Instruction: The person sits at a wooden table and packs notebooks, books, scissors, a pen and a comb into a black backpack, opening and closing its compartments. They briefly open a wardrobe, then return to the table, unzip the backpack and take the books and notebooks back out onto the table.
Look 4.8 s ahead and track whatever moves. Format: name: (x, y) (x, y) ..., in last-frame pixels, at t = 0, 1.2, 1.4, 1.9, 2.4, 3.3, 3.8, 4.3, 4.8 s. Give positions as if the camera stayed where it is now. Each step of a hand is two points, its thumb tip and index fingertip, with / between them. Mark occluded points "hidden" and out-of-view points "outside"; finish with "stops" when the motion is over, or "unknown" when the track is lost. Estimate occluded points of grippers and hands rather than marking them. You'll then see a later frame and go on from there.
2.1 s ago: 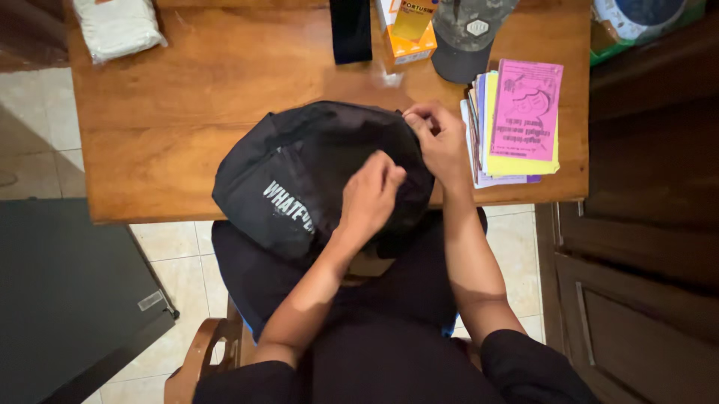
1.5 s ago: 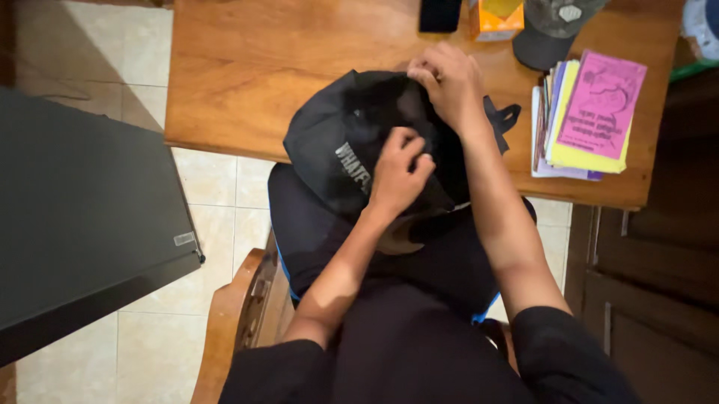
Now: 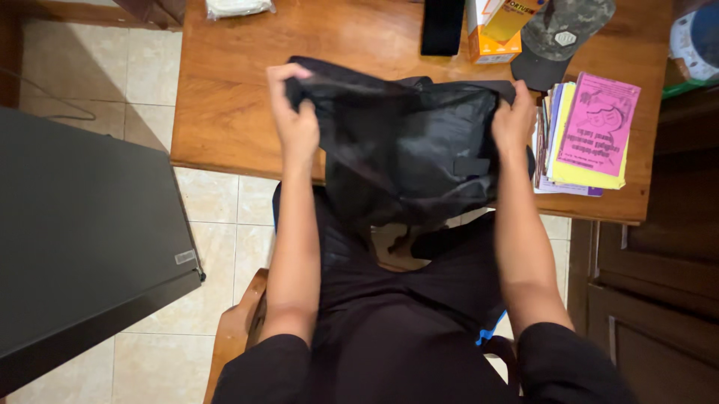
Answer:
black backpack: (404, 148) (412, 155) (417, 157) (390, 159) (390, 159) (390, 159) (391, 139) (365, 122) (385, 127)
pink and yellow booklets: (599, 127) (599, 127) (599, 127) (601, 123) (598, 127) (470, 123) (458, 154) (426, 114) (376, 108)
left hand: (306, 111)/(301, 84) (327, 136)/(321, 103) (425, 138)/(425, 107) (567, 205)/(578, 174) (564, 200)/(574, 172) (452, 155)/(429, 140) (378, 157)/(381, 120) (343, 107)/(333, 78) (353, 108)/(346, 87)
right hand: (505, 98)/(509, 86) (449, 157)/(461, 132) (482, 152)/(481, 146) (609, 158)/(636, 152) (610, 153)/(631, 150) (499, 155)/(526, 139) (491, 158)/(495, 148) (457, 122)/(460, 120) (375, 114)/(394, 99)

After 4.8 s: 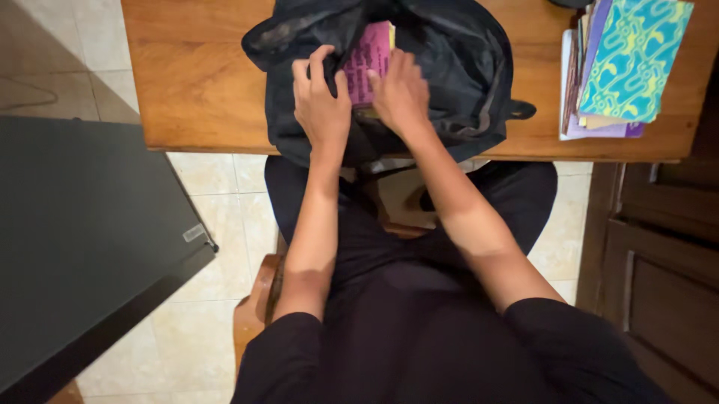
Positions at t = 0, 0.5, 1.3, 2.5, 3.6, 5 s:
black backpack: (382, 84) (377, 80) (377, 80) (367, 72) (375, 80) (375, 80)
pink and yellow booklets: (368, 62) (381, 71) (381, 71) (381, 71) (381, 71) hidden
teal patterned notebook: (635, 61) (635, 61) (582, 67) (443, 81) (365, 80) (365, 80)
white notebook with purple stripe: hidden hidden hidden (580, 63) (580, 63) (452, 63)
left hand: (340, 73)/(328, 48) (516, 131)/(527, 105) (553, 125)/(544, 81) (372, 82)/(353, 52) (469, 111)/(474, 80) (440, 92)/(410, 79)
right hand: (369, 73)/(390, 50) (563, 90)/(580, 74) (586, 93)/(617, 88) (487, 90)/(486, 76) (480, 91)/(486, 72) (487, 112)/(519, 88)

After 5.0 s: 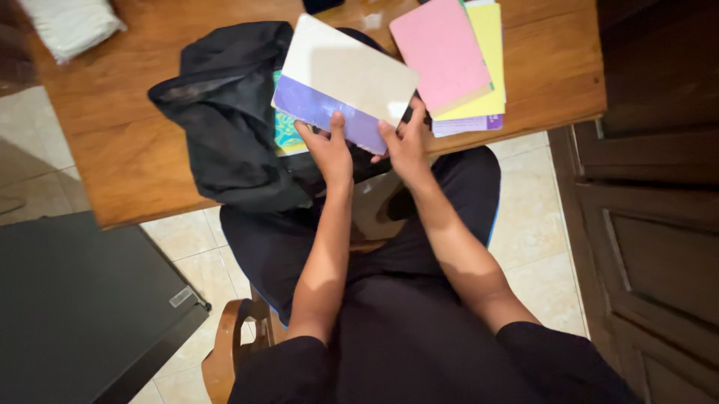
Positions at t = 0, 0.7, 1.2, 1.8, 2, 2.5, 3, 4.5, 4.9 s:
black backpack: (275, 123) (278, 109) (279, 110) (279, 120) stops
white notebook with purple stripe: (345, 84) (301, 108) (286, 112) (286, 115) (286, 115) (286, 115) (286, 115) hidden hidden
plain pink notebook: (440, 54) (440, 54) (440, 54) (441, 53) (458, 59) (448, 62) (368, 84) (276, 119) (276, 119)
plain yellow notebook: (485, 67) (485, 67) (485, 67) (485, 67) (485, 67) (485, 67) (485, 67) (485, 67) (470, 68)
left hand: (336, 113)/(311, 107) (223, 120)/(215, 122) (271, 130)/(258, 118) (445, 111)/(427, 76) (447, 102)/(430, 68) (441, 95)/(432, 78) (341, 137)/(335, 125) (396, 121)/(404, 123) (457, 119)/(456, 125)
right hand: (383, 120)/(409, 91) (335, 109)/(335, 86) (296, 119)/(303, 88) (464, 82)/(493, 64) (473, 91)/(501, 78) (494, 87)/(516, 81) (393, 98)/(413, 62) (428, 94)/(440, 73) (477, 112)/(506, 105)

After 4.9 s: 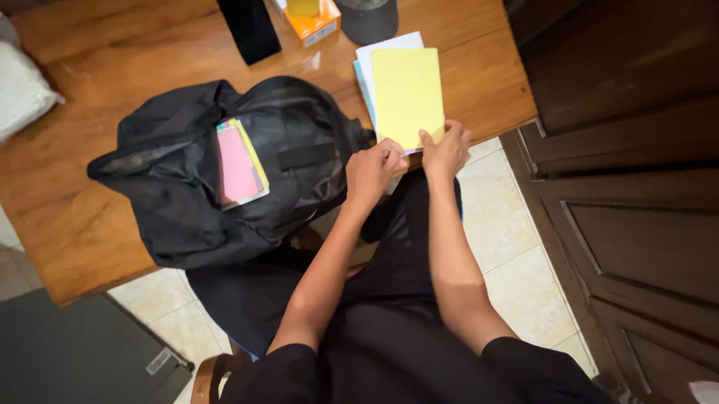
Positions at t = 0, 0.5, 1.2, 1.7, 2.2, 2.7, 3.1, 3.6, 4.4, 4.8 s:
plain yellow notebook: (408, 97) (397, 94) (301, 125) (266, 153) (247, 151) (231, 167) (231, 167) (231, 167) (231, 167) hidden
plain white notebook: (388, 43) (388, 43) (388, 43) (388, 43) (388, 43) (388, 43) (406, 82) (319, 105) (255, 159) (227, 169)
left hand: (397, 148)/(399, 153) (369, 146)/(351, 122) (296, 180)/(283, 166) (171, 207)/(136, 171) (209, 200)/(191, 176) (363, 172)/(355, 140) (402, 163)/(395, 131) (321, 140)/(283, 133) (165, 192)/(148, 171) (193, 195)/(180, 177)
right hand: (422, 135)/(447, 125) (419, 134)/(427, 134) (338, 149)/(347, 123) (288, 152)/(289, 124) (228, 169)/(230, 138) (387, 129)/(395, 109) (423, 120)/(444, 107) (359, 136)/(381, 111) (285, 147)/(283, 130) (230, 172)/(236, 149)

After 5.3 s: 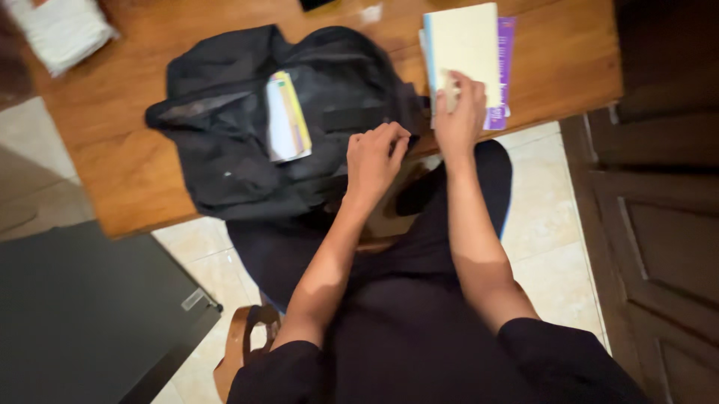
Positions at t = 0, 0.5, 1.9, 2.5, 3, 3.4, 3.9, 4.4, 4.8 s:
cream notebook with blue spine: (464, 56) (482, 64) (283, 119) (290, 124) (290, 124) (290, 124) hidden hidden hidden
purple paperback book: (503, 76) (503, 76) (503, 76) (470, 80) (482, 74) (365, 102) (295, 120) (285, 124) (285, 124)
left hand: (406, 140)/(403, 139) (453, 120)/(445, 121) (220, 162)/(211, 155) (388, 156)/(385, 136) (438, 152)/(436, 134) (277, 143)/(240, 122) (249, 162)/(233, 158) (359, 157)/(347, 132) (445, 157)/(446, 127)
right hand: (440, 92)/(453, 71) (498, 99)/(524, 91) (309, 122)/(318, 94) (426, 119)/(447, 99) (502, 105)/(530, 93) (409, 101)/(419, 79) (292, 108)/(306, 87) (357, 119)/(353, 96) (479, 93)/(498, 73)

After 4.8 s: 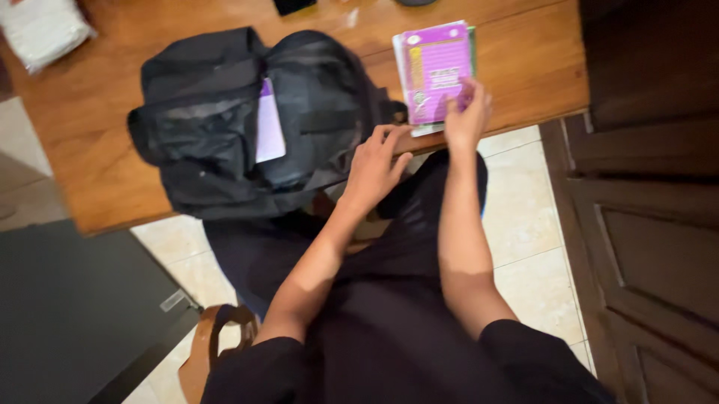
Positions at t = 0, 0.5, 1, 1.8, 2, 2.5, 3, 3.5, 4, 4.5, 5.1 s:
black backpack: (261, 123) (261, 123) (261, 123) (246, 130) (239, 126) (239, 126) (253, 125) (253, 125) (237, 126) (226, 129) (227, 129)
magenta book with gold trim: (438, 74) (450, 72) (452, 60) (319, 111) (297, 113) (275, 119) (265, 132) stops
dark green book: hidden hidden hidden (447, 88) (447, 88) (447, 88) (458, 79) (393, 66) (302, 97) (225, 127) (218, 125)
left hand: (408, 156)/(408, 128) (444, 138)/(435, 96) (431, 120)/(415, 83) (217, 150)/(195, 122) (184, 151)/(158, 117) (257, 155)/(240, 131) (432, 157)/(433, 122) (395, 116)/(357, 83) (261, 139)/(238, 120) (147, 157)/(140, 136) (306, 150)/(282, 116)
right hand: (447, 97)/(464, 77) (465, 100)/(491, 90) (498, 76)/(501, 70) (342, 116)/(345, 101) (313, 117)/(314, 104) (273, 127)/(266, 105) (468, 103)/(501, 86) (425, 98)/(442, 84) (355, 110)/(372, 80) (259, 112)/(270, 79) (343, 121)/(339, 107)

